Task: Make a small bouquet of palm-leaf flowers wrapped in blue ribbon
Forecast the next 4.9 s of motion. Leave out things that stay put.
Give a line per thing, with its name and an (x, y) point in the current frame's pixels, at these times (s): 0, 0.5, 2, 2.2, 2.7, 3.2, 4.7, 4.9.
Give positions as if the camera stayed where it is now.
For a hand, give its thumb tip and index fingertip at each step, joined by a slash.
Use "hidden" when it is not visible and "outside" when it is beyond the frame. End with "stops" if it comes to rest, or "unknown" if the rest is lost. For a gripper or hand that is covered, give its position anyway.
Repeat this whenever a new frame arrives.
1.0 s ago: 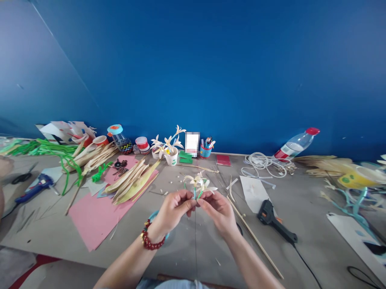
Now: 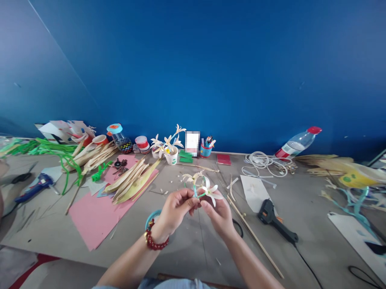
bunch of palm-leaf flowers with green and blue stems: (201, 189) (204, 190) (207, 191) (207, 191) (209, 193) stops
left hand: (200, 197)/(195, 206) (201, 199)/(196, 207) (204, 204)/(198, 209) (204, 204)/(198, 209) (206, 207)/(202, 208) (206, 202)/(203, 204) (204, 199)/(202, 204) (205, 199)/(202, 204)

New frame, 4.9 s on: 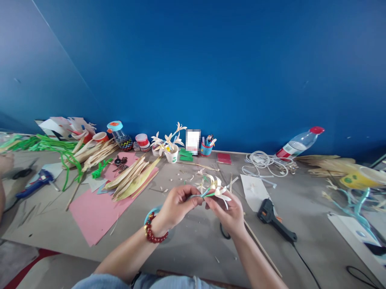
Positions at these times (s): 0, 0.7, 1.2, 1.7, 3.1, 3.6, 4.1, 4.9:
black hot glue gun: (272, 218) (272, 218) (272, 218) (272, 218) (317, 224) (235, 228) (230, 225) (231, 224)
left hand: (205, 198)/(201, 203) (204, 198)/(200, 202) (205, 198)/(200, 203) (197, 193)/(195, 196) (204, 194)/(200, 199) (205, 197)/(203, 201) stops
right hand: (207, 197)/(206, 197) (209, 197)/(208, 199) (207, 200)/(208, 198) (250, 211)/(247, 211) (297, 229)/(292, 228) (230, 233)/(226, 226) (228, 229)/(224, 225) (229, 229)/(225, 226)

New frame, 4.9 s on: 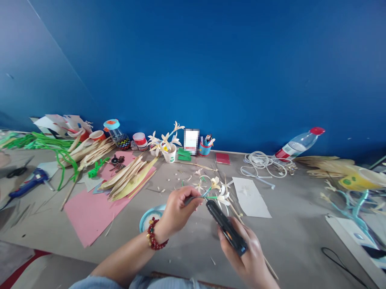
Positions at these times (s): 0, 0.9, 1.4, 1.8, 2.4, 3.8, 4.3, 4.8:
bunch of palm-leaf flowers with green and blue stems: (215, 192) (215, 192) (212, 190) (208, 189) (216, 198) (215, 200) stops
black hot glue gun: (227, 228) (228, 229) (225, 228) (262, 226) (269, 226) stops
left hand: (202, 198)/(200, 203) (202, 198)/(200, 203) (201, 196)/(199, 201) (199, 196)/(197, 200) (205, 204)/(202, 207) (204, 206)/(201, 211) stops
right hand: (225, 232)/(222, 229) (224, 232)/(221, 229) (225, 233)/(222, 228) (261, 230)/(264, 225) (224, 213)/(223, 213) (209, 204)/(209, 205) stops

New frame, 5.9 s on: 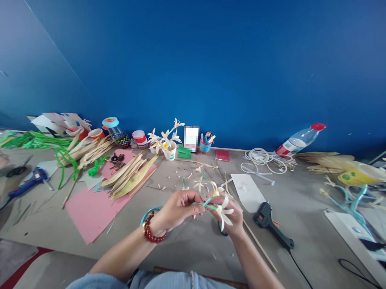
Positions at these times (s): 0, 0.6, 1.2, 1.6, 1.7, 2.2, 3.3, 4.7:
bunch of palm-leaf flowers with green and blue stems: (216, 203) (217, 203) (217, 203) (217, 203) (217, 203) (217, 206) (196, 171) (197, 176)
left hand: (207, 208)/(201, 212) (208, 208)/(202, 212) (209, 209)/(202, 213) (209, 208)/(202, 213) (208, 208)/(202, 213) (206, 209)/(201, 213) (193, 180)/(192, 185) (195, 186)/(194, 191)
right hand: (209, 204)/(208, 205) (210, 206)/(209, 207) (210, 206)/(209, 208) (210, 206)/(208, 207) (209, 206)/(208, 207) (209, 210)/(208, 206) (200, 192)/(197, 189) (197, 190)/(200, 191)

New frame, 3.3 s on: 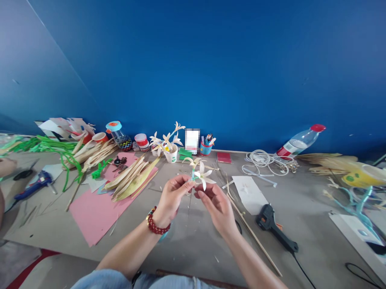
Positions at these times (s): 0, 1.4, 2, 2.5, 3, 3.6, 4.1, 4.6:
bunch of palm-leaf flowers with green and blue stems: (197, 173) (198, 177) (193, 176) (194, 179) (204, 186) (211, 195) stops
left hand: (195, 182)/(194, 186) (197, 188)/(196, 192) (195, 188)/(194, 193) (194, 190)/(194, 192) (199, 195)/(197, 199) (204, 204)/(200, 204) (202, 199)/(199, 202) (203, 200)/(199, 204)
right hand: (201, 193)/(199, 191) (199, 191)/(202, 193) (199, 195)/(194, 190) (198, 196)/(194, 193) (202, 196)/(201, 190) (211, 197)/(209, 196) (206, 194)/(208, 193) (208, 198)/(209, 195)

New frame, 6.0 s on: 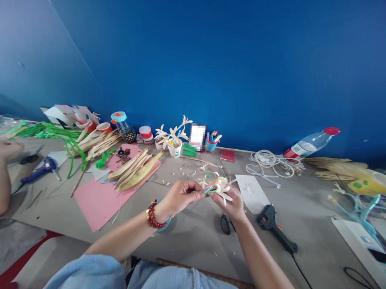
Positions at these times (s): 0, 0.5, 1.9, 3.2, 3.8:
bunch of palm-leaf flowers with green and blue stems: (215, 187) (214, 186) (215, 186) (214, 179) (217, 182)
left hand: (207, 193)/(203, 197) (203, 191)/(203, 194) (200, 189)/(204, 193) (201, 190)/(204, 191) (209, 193)/(206, 196)

